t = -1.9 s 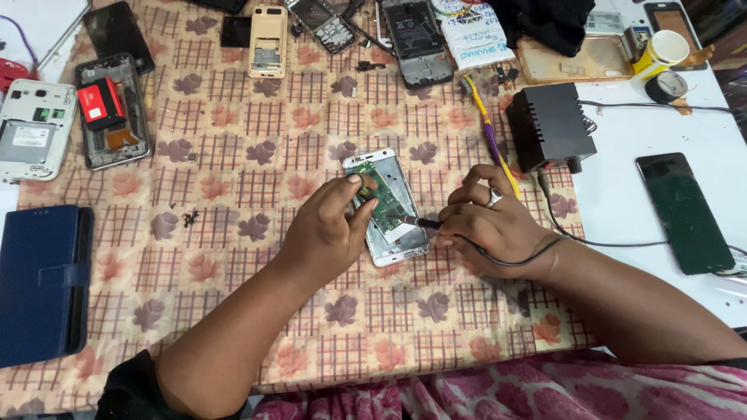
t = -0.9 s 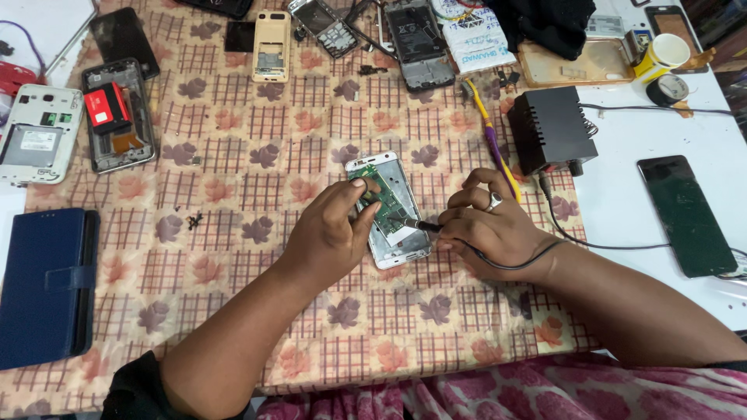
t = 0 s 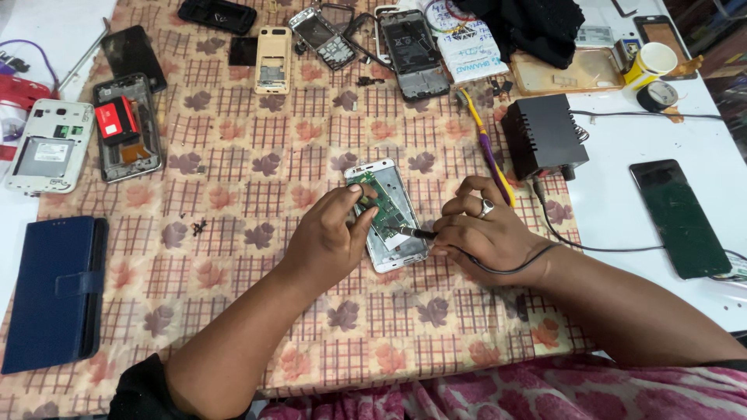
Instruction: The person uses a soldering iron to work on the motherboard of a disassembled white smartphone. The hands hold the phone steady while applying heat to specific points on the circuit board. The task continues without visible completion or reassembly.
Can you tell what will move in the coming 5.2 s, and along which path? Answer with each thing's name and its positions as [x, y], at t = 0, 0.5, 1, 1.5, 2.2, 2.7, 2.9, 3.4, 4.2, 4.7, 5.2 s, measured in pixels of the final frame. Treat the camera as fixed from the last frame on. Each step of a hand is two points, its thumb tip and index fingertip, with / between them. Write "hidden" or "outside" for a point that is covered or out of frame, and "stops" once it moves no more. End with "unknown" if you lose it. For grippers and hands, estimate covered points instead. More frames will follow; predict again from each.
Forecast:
black corded soldering iron: [427, 234] [427, 233] [428, 234] [428, 236] [428, 238] [427, 241] [427, 241] [427, 241] [428, 244] stops
right hand: [442, 247]/[439, 239] [441, 245]/[440, 238] [444, 243]/[443, 237] [447, 248]/[443, 241] [447, 251]/[440, 244] [444, 255]/[439, 249] [447, 254]/[438, 248] [443, 253]/[436, 248] [443, 257]/[439, 250] [443, 260]/[440, 251] [439, 263]/[439, 259]

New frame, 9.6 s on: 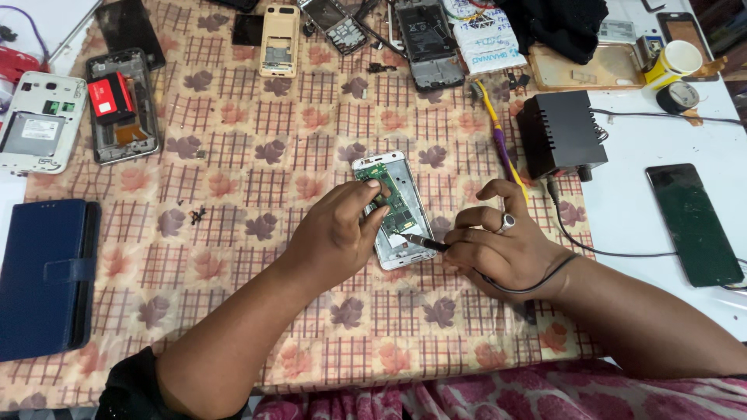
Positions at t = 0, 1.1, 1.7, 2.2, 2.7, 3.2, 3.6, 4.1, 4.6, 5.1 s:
right hand: [455, 253]/[448, 251] [453, 261]/[446, 256] [448, 268]/[445, 264] [452, 261]/[443, 260] [450, 257]/[449, 251] [453, 259]/[451, 254] [446, 258]/[451, 252] [446, 256]/[452, 248] [448, 254]/[457, 245] [453, 241]/[458, 237]

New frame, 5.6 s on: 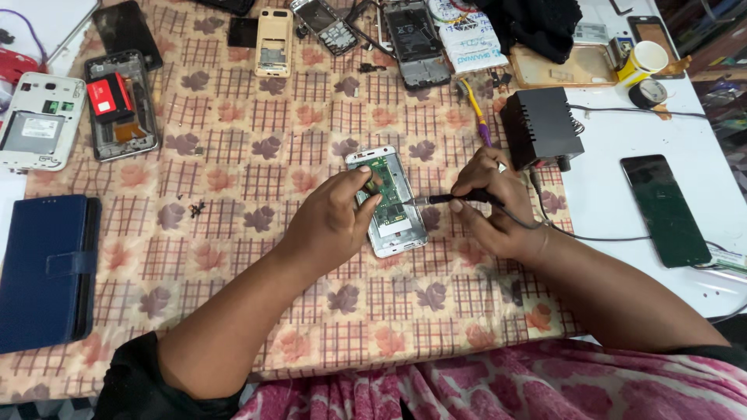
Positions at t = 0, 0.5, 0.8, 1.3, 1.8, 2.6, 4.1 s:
left hand: [380, 200]/[367, 177] [378, 198]/[362, 169] [373, 196]/[355, 160] [373, 196]/[367, 172] [377, 194]/[358, 163] stops

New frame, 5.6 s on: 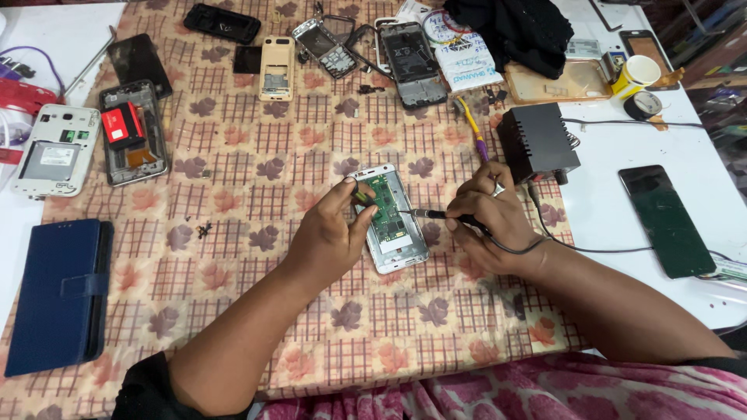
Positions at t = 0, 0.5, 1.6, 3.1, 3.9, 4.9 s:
black corded soldering iron: [439, 215] [437, 212] [435, 218] [429, 226] stops
right hand: [452, 218]/[453, 212] [449, 217]/[452, 210] [445, 223]/[449, 218] [440, 234]/[444, 229] stops

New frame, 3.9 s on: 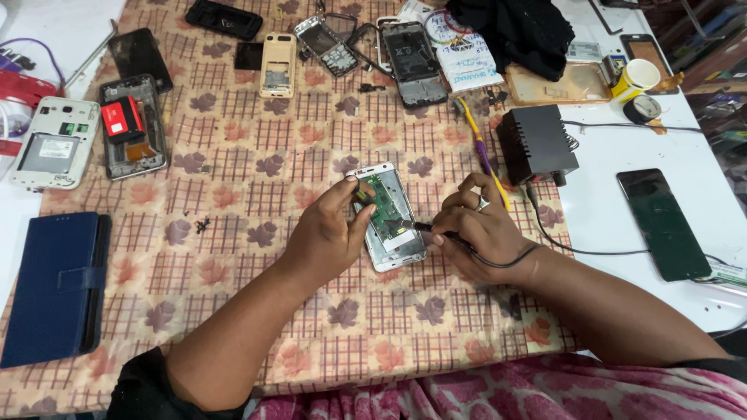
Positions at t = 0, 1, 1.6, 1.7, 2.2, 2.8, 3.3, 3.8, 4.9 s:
black corded soldering iron: [427, 228] [427, 226] [423, 234] [424, 232] [423, 233] [422, 234] [434, 223] [432, 225] [424, 246]
right hand: [436, 233]/[438, 229] [434, 232]/[440, 227] [434, 247]/[432, 240] [434, 244]/[433, 238] [437, 245]/[432, 237] [432, 246]/[431, 238] [447, 227]/[451, 222] [441, 231]/[447, 224] [434, 264]/[430, 256]

